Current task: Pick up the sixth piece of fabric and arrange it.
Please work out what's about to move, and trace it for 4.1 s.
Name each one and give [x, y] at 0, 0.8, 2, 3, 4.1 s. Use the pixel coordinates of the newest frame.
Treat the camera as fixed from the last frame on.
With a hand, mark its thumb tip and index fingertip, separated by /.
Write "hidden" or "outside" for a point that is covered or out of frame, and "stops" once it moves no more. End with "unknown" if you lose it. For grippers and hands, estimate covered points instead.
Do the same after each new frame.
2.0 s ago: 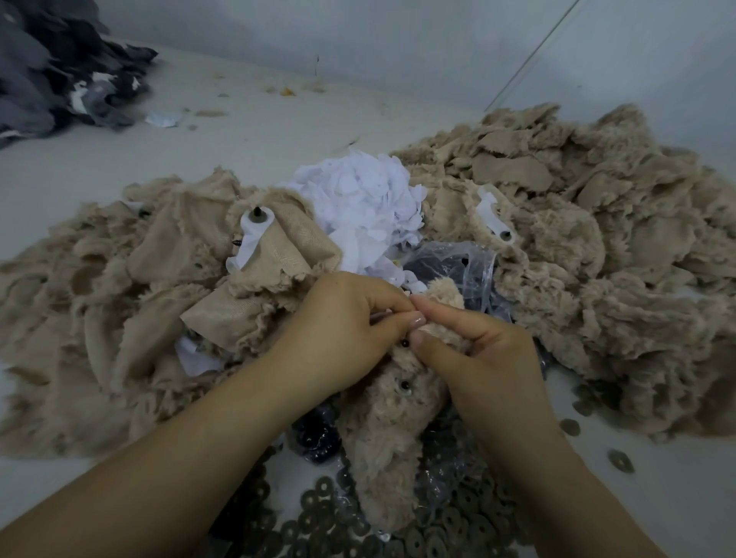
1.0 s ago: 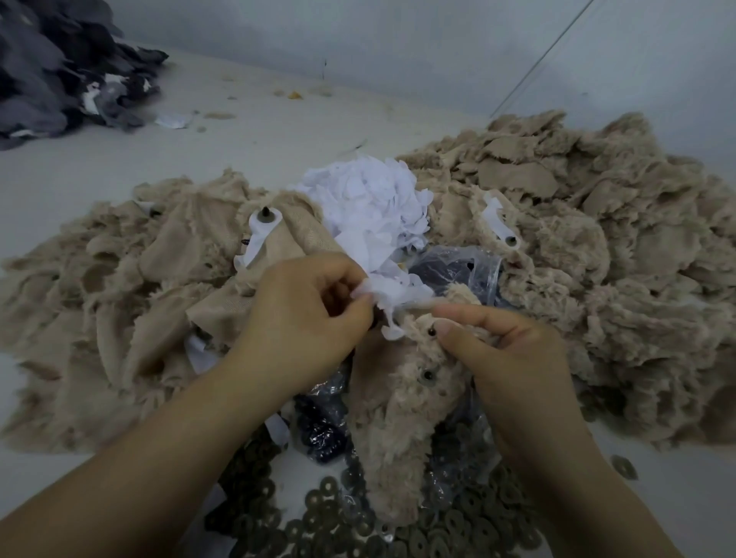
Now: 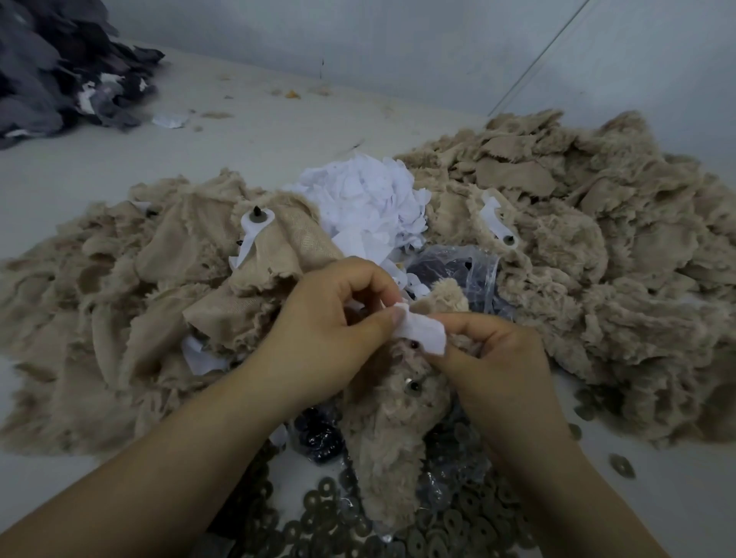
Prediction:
tan plush fabric piece: [393, 416] [392, 417] [391, 448] stops
white fabric strip: [419, 329] [413, 315] [419, 394] [441, 390] [434, 398]
left hand: [408, 309]/[402, 313] [383, 288]/[387, 295] [416, 339]/[408, 348] [401, 330]/[405, 341] [408, 339]/[404, 364]
right hand: [410, 334]/[415, 320] [399, 345]/[406, 346] [413, 331]/[420, 327] [427, 331]/[422, 317] [416, 330]/[423, 322]

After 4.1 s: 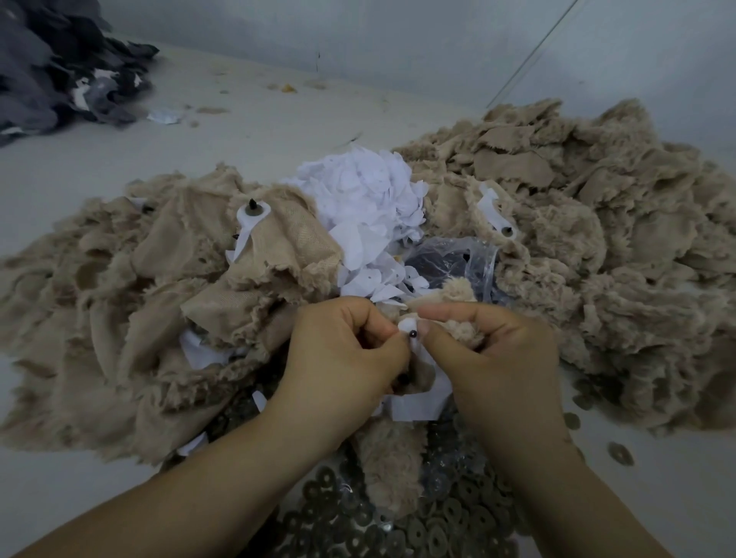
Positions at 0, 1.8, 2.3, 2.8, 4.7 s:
tan plush fabric piece: [393, 435] [387, 477] [387, 481] [387, 485] [347, 468]
white fabric strip: [432, 389] [408, 427] [408, 429] [408, 432] [378, 427]
left hand: [406, 330]/[402, 355] [380, 370]/[386, 359] unknown
right hand: [414, 321]/[420, 313] [471, 530]/[490, 482] unknown

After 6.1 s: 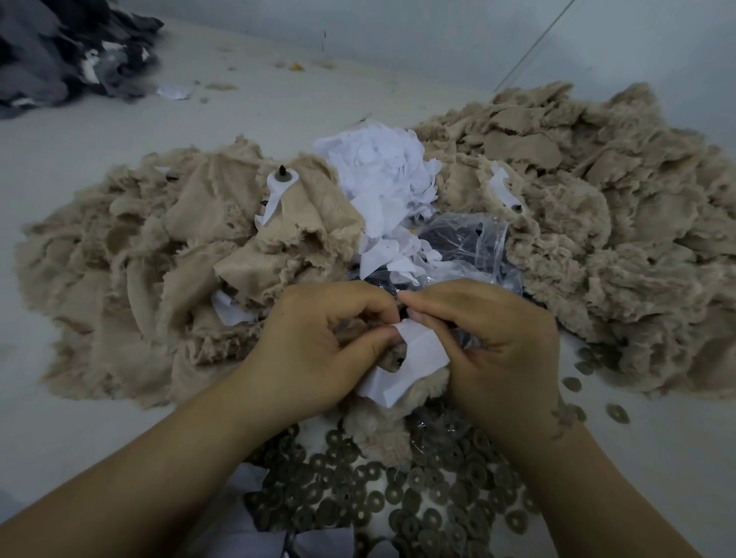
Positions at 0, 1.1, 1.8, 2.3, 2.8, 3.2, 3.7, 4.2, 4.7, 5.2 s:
tan plush fabric piece: [385, 416] [397, 391] [406, 341] [402, 343] [425, 344] [422, 350] [423, 357] [426, 369] [428, 368] [395, 328]
white fabric strip: [416, 361] [397, 338] [440, 282] [443, 276] [438, 276] [425, 266] [418, 275] [424, 285] [413, 283] [383, 272]
left hand: [398, 320]/[399, 327] [391, 314]/[384, 315] [381, 244]/[379, 250] [354, 268]/[352, 271] [395, 282]/[397, 302] [395, 279]/[397, 302] [405, 282]/[432, 260] [420, 308]/[434, 299] [421, 308]/[423, 300] [385, 281]/[374, 278]
right hand: [415, 306]/[408, 287] [409, 319]/[413, 303] [429, 291]/[401, 301] [413, 297]/[381, 291] [420, 286]/[384, 290] [417, 292]/[387, 284] [419, 297]/[391, 290] [436, 290]/[396, 299] [428, 297]/[393, 309] [450, 281]/[427, 293]

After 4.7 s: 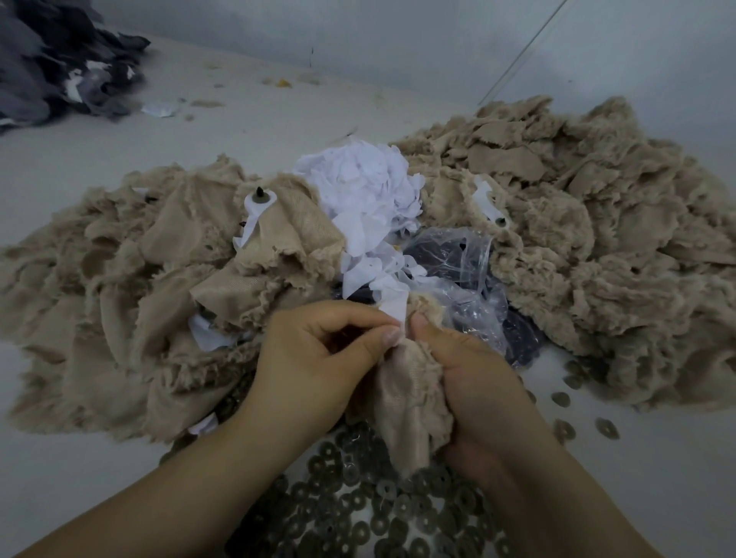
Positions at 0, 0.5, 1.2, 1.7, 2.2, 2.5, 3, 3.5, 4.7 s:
tan plush fabric piece: [411, 391] [374, 352] [360, 336] [379, 355] [399, 353] [411, 365] [404, 360] [410, 371] [415, 379]
white fabric strip: [393, 304] [361, 295] [355, 270] [377, 293] [394, 295] [416, 301] [403, 304] [411, 295] [396, 301]
left hand: [401, 330]/[403, 322] [362, 304]/[353, 301] [345, 273]/[345, 279] [366, 300]/[364, 300] [390, 305]/[382, 301] [420, 324]/[412, 296] [400, 323]/[406, 293] [387, 310]/[389, 312] [387, 309]/[391, 336]
right hand: [410, 316]/[375, 330] [432, 299]/[410, 312] [426, 361]/[419, 353] [436, 362]/[428, 359] [413, 313]/[382, 294] [398, 323]/[379, 309] [419, 298]/[367, 305] [408, 305]/[376, 306] [392, 323]/[357, 328]

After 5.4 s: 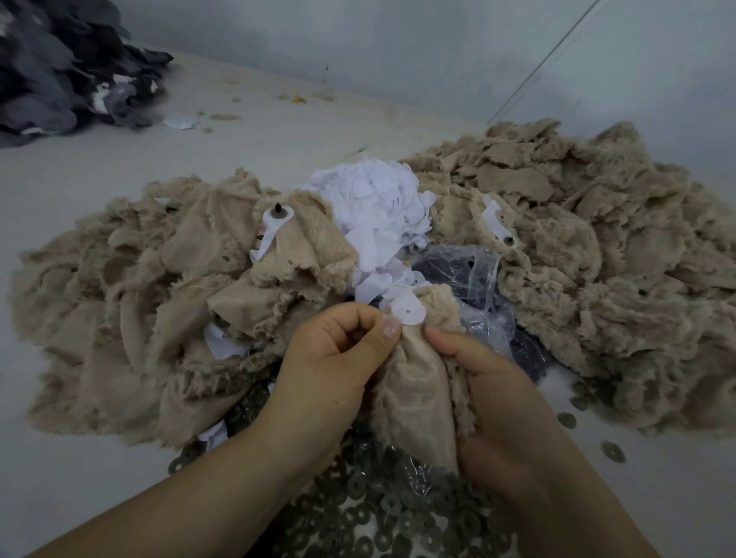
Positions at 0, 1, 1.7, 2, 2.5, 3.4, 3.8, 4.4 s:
tan plush fabric piece: [421, 385] [426, 383] [414, 390] [411, 391] [412, 393] [419, 391] [414, 393] [400, 407]
white fabric strip: [406, 306] [398, 306] [409, 325] [408, 317] [412, 320] [415, 315] [409, 314] [397, 321]
left hand: [404, 320]/[406, 343] [403, 329]/[398, 344] [410, 348]/[404, 355] [410, 342]/[406, 352] [417, 344]/[406, 354] [414, 347]/[412, 354] [407, 342]/[407, 352] [400, 357]/[392, 364]
right hand: [423, 329]/[374, 330] [430, 329]/[395, 330] [428, 347]/[414, 326] [427, 347]/[406, 339] [416, 335]/[410, 345] [423, 337]/[409, 344] [416, 337]/[400, 344] [389, 342]/[358, 344]

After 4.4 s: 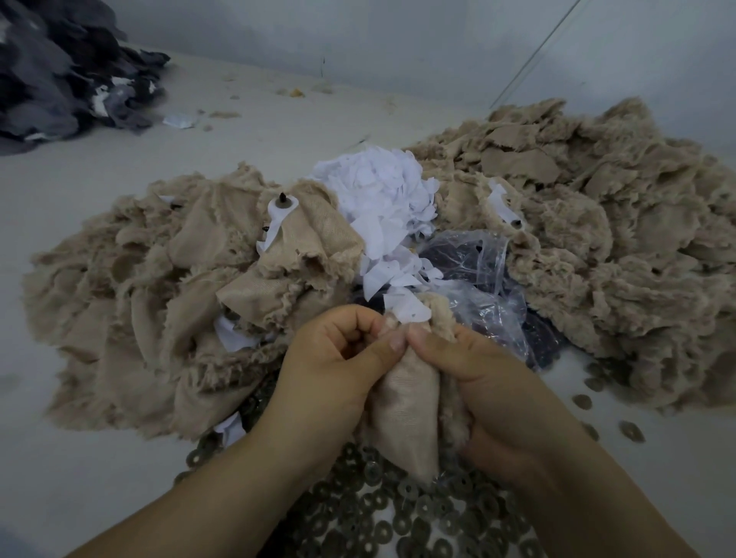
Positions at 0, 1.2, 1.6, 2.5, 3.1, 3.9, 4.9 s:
tan plush fabric piece: [414, 391] [393, 378] [401, 385] [405, 379] [396, 390] [411, 393] [422, 393]
white fabric strip: [407, 306] [388, 303] [396, 310] [391, 309] [390, 318] [392, 328] [398, 327]
left hand: [412, 341]/[404, 349] [378, 335]/[378, 338] [390, 338]/[384, 342] [387, 339]/[387, 345] [399, 344]/[391, 354] [392, 348]/[389, 309] [402, 352]/[412, 342]
right hand: [400, 327]/[369, 331] [406, 354]/[379, 330] [412, 350]/[385, 352] [402, 347]/[392, 334] [389, 346]/[389, 351] [392, 349]/[397, 364] [405, 335]/[409, 358]

